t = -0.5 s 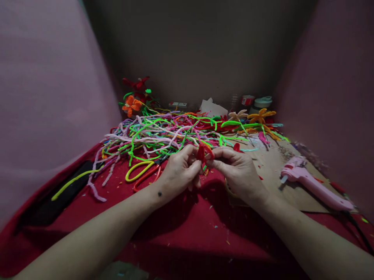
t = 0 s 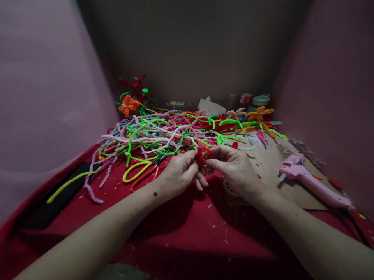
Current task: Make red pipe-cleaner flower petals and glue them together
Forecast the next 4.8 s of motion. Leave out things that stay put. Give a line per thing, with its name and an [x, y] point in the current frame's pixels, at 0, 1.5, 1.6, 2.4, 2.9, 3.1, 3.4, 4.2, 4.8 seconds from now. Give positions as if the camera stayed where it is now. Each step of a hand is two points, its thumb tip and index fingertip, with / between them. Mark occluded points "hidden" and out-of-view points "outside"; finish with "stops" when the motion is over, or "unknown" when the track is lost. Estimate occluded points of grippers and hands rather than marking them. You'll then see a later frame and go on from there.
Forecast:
red pipe-cleaner petal: [200, 156] [206, 159] [203, 156] [200, 159] [199, 160] [201, 160] [202, 158] [203, 166] [203, 169]
left hand: [201, 166]/[207, 165] [209, 163]/[205, 167] [207, 160]/[201, 164] [202, 160]/[201, 161] [198, 166]/[201, 162] [200, 164]/[203, 162] [203, 160]/[205, 157] [205, 158]/[203, 162] [201, 160]/[201, 165]
right hand: [205, 160]/[206, 156] [208, 155]/[207, 153] [206, 158]/[207, 155] [203, 164]/[199, 167] [205, 166]/[200, 169] [205, 165]/[201, 169] [203, 162]/[205, 165] [200, 169]/[205, 172] [199, 173]/[204, 179]

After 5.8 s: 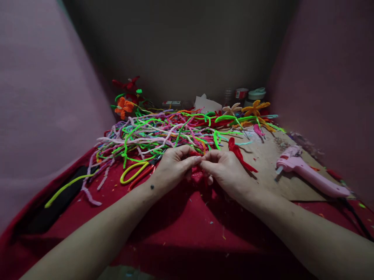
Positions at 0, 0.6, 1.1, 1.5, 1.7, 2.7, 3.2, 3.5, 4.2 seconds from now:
red pipe-cleaner petal: [200, 165] [198, 165] [201, 156] [201, 158] [199, 159] [202, 175] [199, 169] [205, 158] [215, 141]
left hand: [203, 158]/[198, 164] [202, 161]/[197, 166] [200, 162]/[197, 163] [200, 161]/[198, 165] [200, 160]/[199, 162] [201, 164]/[200, 167] [199, 156]/[195, 164] [201, 165]/[194, 173] [195, 149]/[193, 158]
right hand: [199, 164]/[203, 169] [201, 168]/[200, 168] [198, 162]/[205, 169] [198, 164]/[206, 169] [197, 165]/[202, 171] [193, 173]/[198, 181] [194, 172]/[202, 180] [199, 160]/[208, 168] [207, 144]/[207, 146]

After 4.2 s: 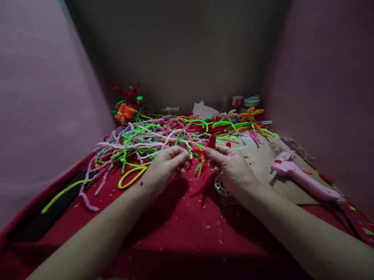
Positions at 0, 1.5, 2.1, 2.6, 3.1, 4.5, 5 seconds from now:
red pipe-cleaner petal: [211, 146] [209, 151] [206, 153] [207, 155] [209, 152] [200, 157] [203, 157]
left hand: [193, 154]/[190, 162] [199, 160]/[202, 158] [198, 162]/[198, 167] [198, 169]/[197, 169] [195, 165]/[193, 172] [197, 169]/[195, 177] [196, 166]/[196, 170]
right hand: [203, 149]/[204, 150] [202, 157]/[205, 160] [200, 159]/[198, 165] [201, 161]/[212, 166] [201, 157]/[207, 161] [200, 165]/[199, 166] [202, 163]/[199, 165]

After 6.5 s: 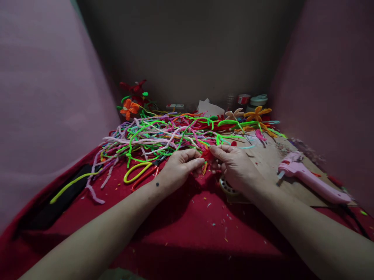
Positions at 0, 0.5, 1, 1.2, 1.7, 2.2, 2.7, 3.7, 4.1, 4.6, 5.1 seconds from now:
red pipe-cleaner petal: [207, 155] [209, 152] [209, 154] [207, 154] [204, 157] [208, 156] [207, 161] [201, 160] [206, 156] [208, 155] [204, 167]
left hand: [206, 161]/[203, 170] [205, 159]/[202, 165] [204, 158]/[203, 159] [202, 159]/[200, 161] [200, 165]/[198, 168] [201, 161]/[201, 161] [197, 164]/[198, 167] [199, 165]/[199, 171] [204, 160]/[201, 163] [207, 165]/[197, 172] [203, 169]/[192, 179]
right hand: [208, 149]/[209, 155] [205, 158]/[205, 155] [207, 162]/[210, 150] [203, 161]/[203, 156] [201, 162]/[199, 162] [205, 162]/[203, 162] [206, 167]/[203, 169] [204, 156]/[202, 162] [209, 146]/[210, 161] [209, 143]/[215, 158] [217, 137]/[220, 151]

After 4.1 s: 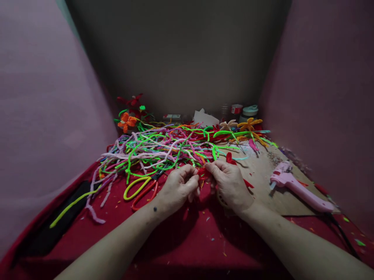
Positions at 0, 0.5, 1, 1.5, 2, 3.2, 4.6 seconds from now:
red pipe-cleaner petal: [203, 173] [205, 172] [202, 183] [199, 176] stops
left hand: [202, 176]/[199, 180] [205, 182]/[196, 189] [201, 186]/[191, 195] [200, 184]/[191, 193] [198, 185]/[189, 193] [191, 189]/[200, 193] [197, 183]/[193, 188]
right hand: [206, 163]/[208, 177] [206, 161]/[212, 174] [213, 154]/[216, 167] [203, 168]/[204, 175] [203, 170]/[207, 175] [199, 177]/[203, 183] [198, 183]/[198, 185]

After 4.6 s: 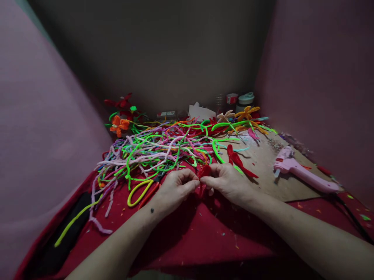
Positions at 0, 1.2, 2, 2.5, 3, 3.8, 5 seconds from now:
red pipe-cleaner petal: [204, 174] [206, 170] [207, 168] [206, 169] [204, 181] [203, 183] [204, 177]
left hand: [201, 181]/[198, 186] [203, 181]/[198, 190] [201, 180]/[205, 192] [196, 186]/[200, 175] [204, 178]/[201, 180] [202, 178]/[198, 184] [202, 184]/[202, 188]
right hand: [202, 181]/[202, 183] [201, 176]/[201, 179] [202, 174]/[203, 179] [199, 175]/[200, 176] [199, 191]/[205, 193] [199, 191]/[202, 191] [204, 174]/[205, 173]

